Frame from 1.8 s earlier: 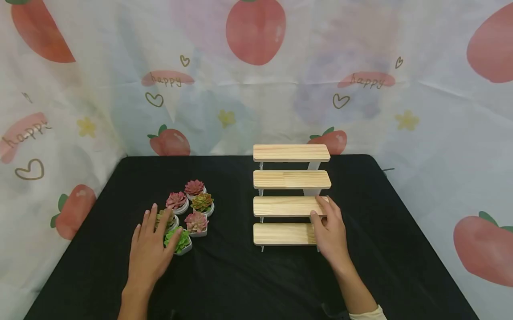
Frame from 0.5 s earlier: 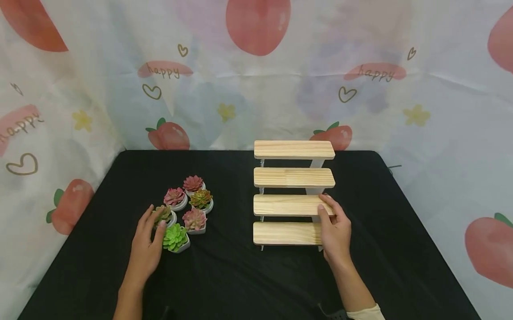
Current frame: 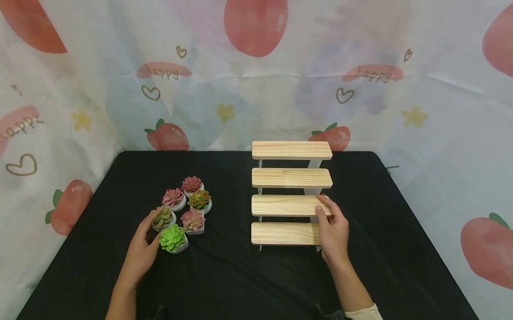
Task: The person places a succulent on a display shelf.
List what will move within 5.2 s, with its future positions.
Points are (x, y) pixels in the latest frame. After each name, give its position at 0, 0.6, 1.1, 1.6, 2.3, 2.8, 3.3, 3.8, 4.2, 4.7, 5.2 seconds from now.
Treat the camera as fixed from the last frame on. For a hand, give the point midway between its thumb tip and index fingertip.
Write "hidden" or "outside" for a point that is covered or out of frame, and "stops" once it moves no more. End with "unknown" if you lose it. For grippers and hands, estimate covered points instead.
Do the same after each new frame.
olive-green succulent in round white pot: (163, 218) (159, 218) (158, 218) (157, 217) (158, 210) (161, 205) (168, 201) (178, 193) (189, 188) (205, 182) (212, 181)
left hand: (174, 218) (168, 217) (169, 216) (170, 214) (171, 206) (173, 201) (180, 197) (192, 189) (201, 184) (216, 179) (223, 178)

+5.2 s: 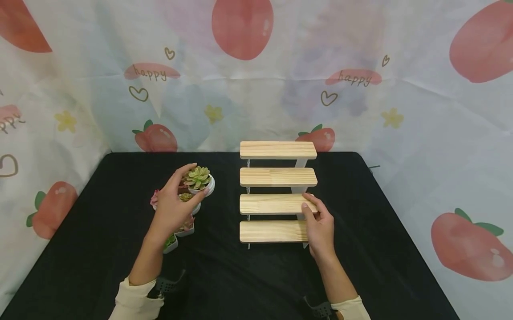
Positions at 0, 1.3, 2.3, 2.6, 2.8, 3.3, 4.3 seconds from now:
olive-green succulent in round white pot: (200, 180) (225, 171) (236, 158) (238, 155) (238, 153) (242, 150) (253, 145)
left hand: (212, 178) (234, 168) (244, 155) (246, 152) (246, 150) (250, 148) (261, 141)

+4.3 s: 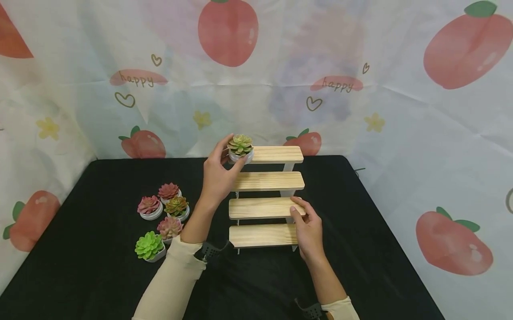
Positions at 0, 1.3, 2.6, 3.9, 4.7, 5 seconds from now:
left hand: (249, 146) (255, 142) (255, 141) (234, 156) (220, 183) (214, 191)

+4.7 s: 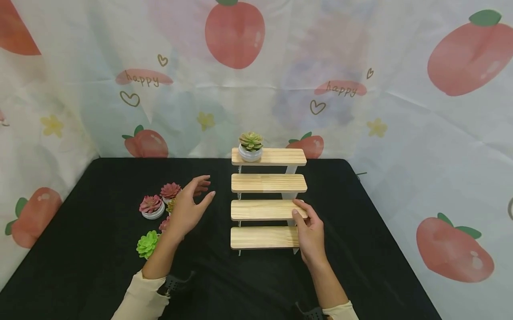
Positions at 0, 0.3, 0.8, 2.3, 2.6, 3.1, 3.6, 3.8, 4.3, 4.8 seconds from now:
left hand: (223, 183) (217, 192) (204, 209) (184, 231) (181, 233) (176, 237) (171, 241) (170, 242) stops

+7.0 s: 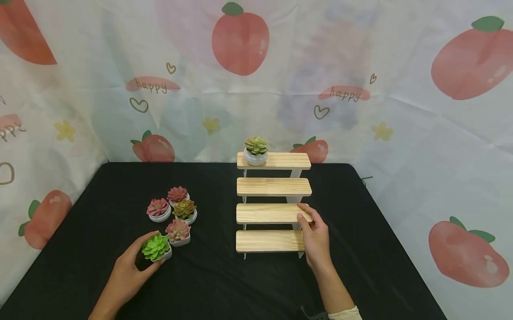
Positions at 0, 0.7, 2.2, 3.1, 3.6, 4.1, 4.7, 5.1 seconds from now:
bright green succulent in white pot: (157, 249) (153, 244) (154, 230) (167, 222) (169, 219) (179, 214) (188, 211) (194, 208)
left hand: (171, 245) (164, 240) (166, 228) (179, 221) (181, 218) (191, 215) (200, 212) (206, 209)

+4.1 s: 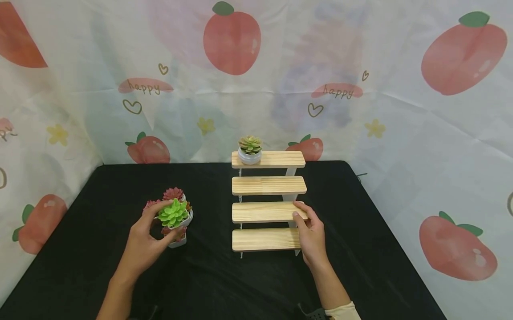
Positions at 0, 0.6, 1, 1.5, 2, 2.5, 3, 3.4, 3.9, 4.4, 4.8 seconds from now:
bright green succulent in white pot: (175, 215) (183, 212) (189, 209) (195, 207) (204, 206) (211, 206) (218, 204) (222, 204) (228, 203) (233, 200) (239, 197)
left hand: (187, 216) (196, 212) (201, 209) (208, 207) (215, 206) (222, 207) (230, 206) (233, 203) (237, 202) (242, 200) (248, 197)

